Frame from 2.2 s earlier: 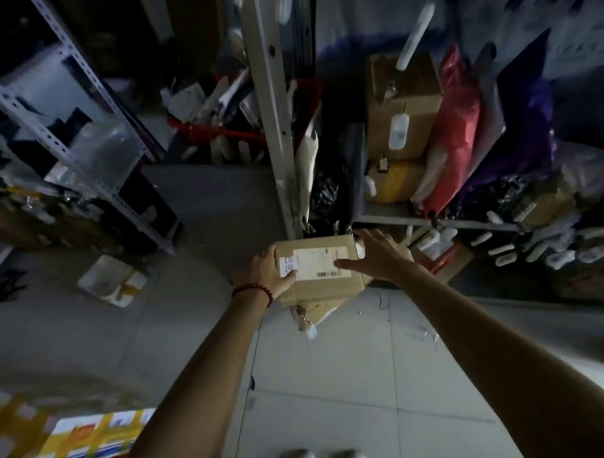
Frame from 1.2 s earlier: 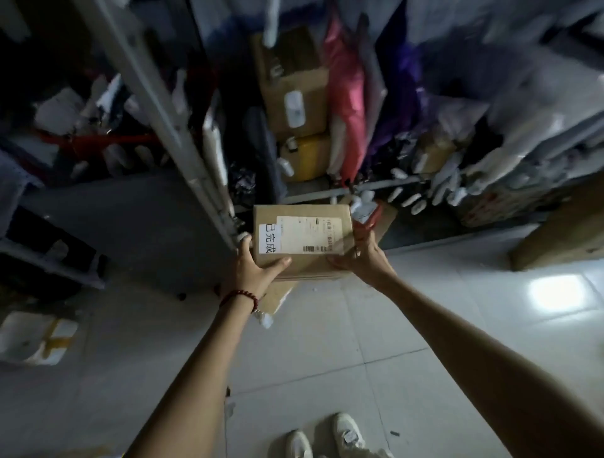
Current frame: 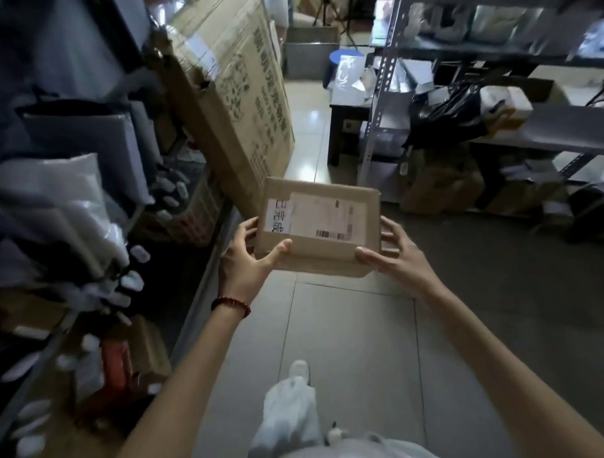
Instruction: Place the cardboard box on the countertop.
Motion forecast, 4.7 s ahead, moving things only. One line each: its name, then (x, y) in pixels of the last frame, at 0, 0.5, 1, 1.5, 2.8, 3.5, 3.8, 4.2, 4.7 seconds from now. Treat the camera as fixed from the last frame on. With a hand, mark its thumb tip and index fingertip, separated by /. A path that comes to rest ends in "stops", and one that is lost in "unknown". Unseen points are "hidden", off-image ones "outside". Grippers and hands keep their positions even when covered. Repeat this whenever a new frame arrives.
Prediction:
small cardboard box with white labels: (319, 226) (325, 137) (343, 65) (309, 22) outside outside outside outside outside
left hand: (289, 240)/(262, 216) (292, 138)/(279, 123) (318, 65)/(305, 51) (292, 26)/(278, 15) outside outside outside outside outside
right hand: (357, 249)/(375, 211) (356, 150)/(373, 130) (369, 76)/(381, 61) (329, 26)/(340, 9) outside outside outside outside outside

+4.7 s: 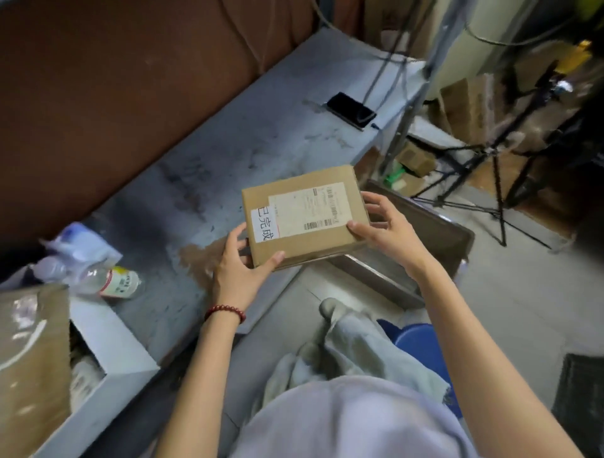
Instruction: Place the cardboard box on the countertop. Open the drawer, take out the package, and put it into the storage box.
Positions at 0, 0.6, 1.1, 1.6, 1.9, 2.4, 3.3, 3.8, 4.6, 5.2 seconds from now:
small cardboard box with white labels: (305, 215) (262, 194) (251, 198) (252, 200) (252, 200) (252, 200) hidden hidden hidden hidden
translucent ribbed drawer door: (271, 295) (271, 295) (271, 295) (271, 295) (271, 295) (271, 295) (271, 295) (271, 295) (286, 285) (301, 294)
left hand: (282, 253)/(249, 222) (263, 228)/(228, 215) (253, 238)/(224, 228) (275, 297)/(258, 289) (279, 302)/(261, 296) (307, 291)/(288, 289) (278, 318)/(264, 312) (284, 308)/(269, 304) (305, 319)/(288, 319) (315, 326)/(297, 325)
right hand: (349, 220)/(357, 192) (301, 198)/(296, 163) (293, 199)/(285, 175) (322, 252)/(322, 240) (321, 267)/(315, 250) (341, 251)/(330, 237) (311, 280)/(302, 268) (308, 288)/(298, 272) (325, 295)/(317, 285) (334, 300)/(326, 290)

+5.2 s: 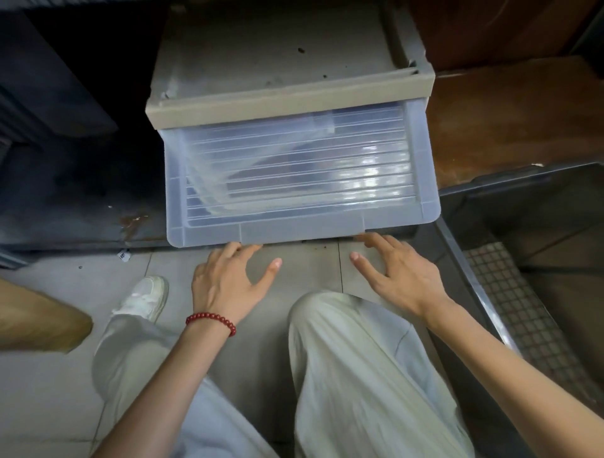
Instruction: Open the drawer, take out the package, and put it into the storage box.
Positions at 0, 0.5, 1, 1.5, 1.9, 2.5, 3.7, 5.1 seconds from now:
translucent ribbed drawer door: (300, 173) (290, 142) (290, 118) (291, 125) stops
white bubble mailer: (245, 151) (245, 151) (245, 151) (245, 151) (245, 151) (245, 151) (245, 151) (275, 184)
left hand: (278, 261)/(261, 246) (267, 202)/(250, 187) (268, 154)/(247, 143) (254, 207)/(238, 181) (259, 205)/(244, 178) (264, 191)/(253, 162) (289, 178)/(283, 148) (260, 243)/(227, 198)
right hand: (352, 252)/(355, 234) (337, 185)/(350, 170) (327, 137)/(347, 129) (307, 192)/(330, 178) (331, 182)/(354, 168) (326, 180)/(343, 148) (305, 179)/(315, 133) (326, 190)/(333, 183)

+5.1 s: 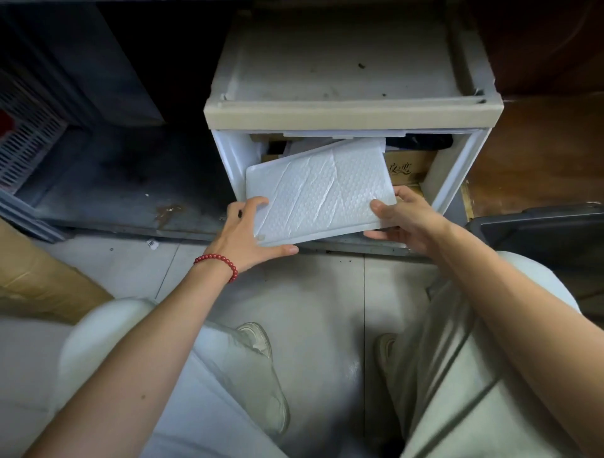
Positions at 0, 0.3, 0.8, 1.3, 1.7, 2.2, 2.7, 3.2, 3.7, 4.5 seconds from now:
white bubble mailer: (319, 192) (322, 197) (305, 216) (321, 223) (391, 167) outside outside (520, 337) (498, 336) (513, 319)
left hand: (296, 249)/(268, 200) (260, 249)/(257, 221) (225, 217)/(224, 205) (248, 210)/(215, 168) (331, 193)/(305, 149) (548, 214)/(537, 159) (561, 261)/(562, 233) (504, 255)/(490, 225) (506, 262)/(492, 219) (465, 227)/(449, 201)
right hand: (369, 204)/(376, 197) (379, 201)/(393, 182) (363, 211)/(374, 200) (389, 183)/(387, 178) (467, 131)/(485, 125) outside outside (558, 372)/(574, 386) (512, 377)/(524, 400) (542, 333)/(562, 320)

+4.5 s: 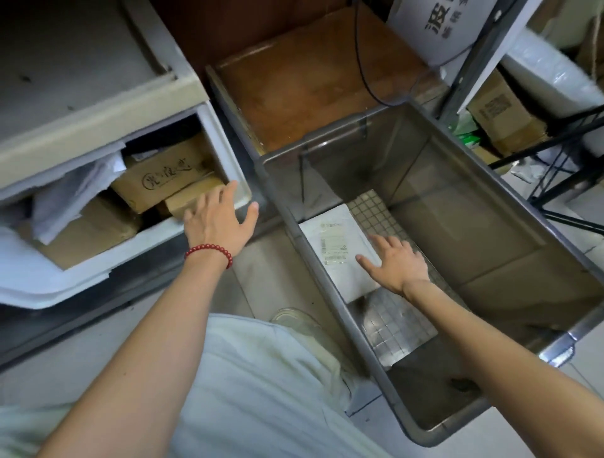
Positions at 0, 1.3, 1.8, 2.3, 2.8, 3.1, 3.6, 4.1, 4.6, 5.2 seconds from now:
pale blue-gray flat mailer: (65, 207) (65, 207) (65, 207) (65, 207) (91, 237) (81, 249) (90, 271) (86, 311) (179, 201) (385, 220)
left hand: (253, 203)/(233, 183) (94, 252)/(59, 219) (105, 233)/(72, 201) (92, 259)/(57, 226) (70, 314)/(45, 283) (55, 313)/outside (10, 344)/(8, 342) outside (128, 222)/(70, 193) (341, 189)/(336, 156)
right hand: (358, 253)/(371, 230) (104, 238)/(97, 182) (114, 224)/(111, 173) (99, 233)/(108, 180) (111, 234)/(115, 217) (127, 262)/(122, 251) (131, 270)/(135, 237) (107, 253)/(119, 242) (232, 147)/(237, 149) (422, 234)/(423, 225)

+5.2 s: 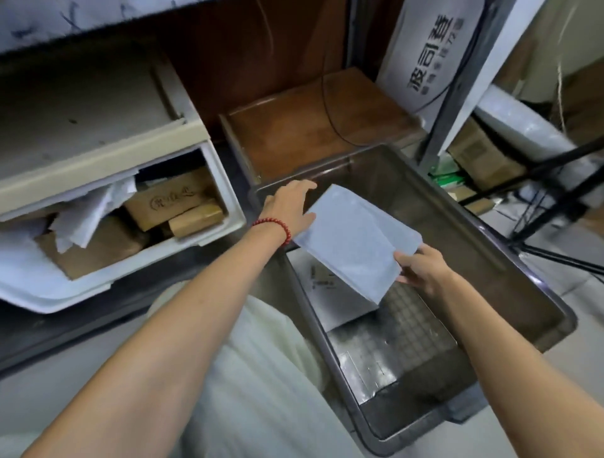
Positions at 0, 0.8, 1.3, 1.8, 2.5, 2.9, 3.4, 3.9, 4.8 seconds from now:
pale blue-gray flat mailer: (359, 242) (325, 275) (332, 284) hidden hidden hidden hidden hidden hidden
small white plastic mailer: (83, 217) (83, 217) (83, 217) (83, 217) (83, 217) (87, 214) (84, 228) (61, 236) (58, 279)
left hand: (316, 212)/(313, 184) (279, 214)/(272, 200) (223, 214)/(208, 199) (74, 260)/(49, 239) (81, 255)/(59, 230) (96, 229)/(83, 221) (59, 262)/(59, 257) (13, 287)/(14, 286) outside
right hand: (392, 256)/(395, 248) (335, 291)/(350, 290) (312, 245)/(334, 236) (153, 236)/(182, 210) (107, 236)/(118, 194) (111, 235)/(116, 190) (104, 235)/(119, 191) (94, 265)/(101, 226) (86, 285)/(110, 245)

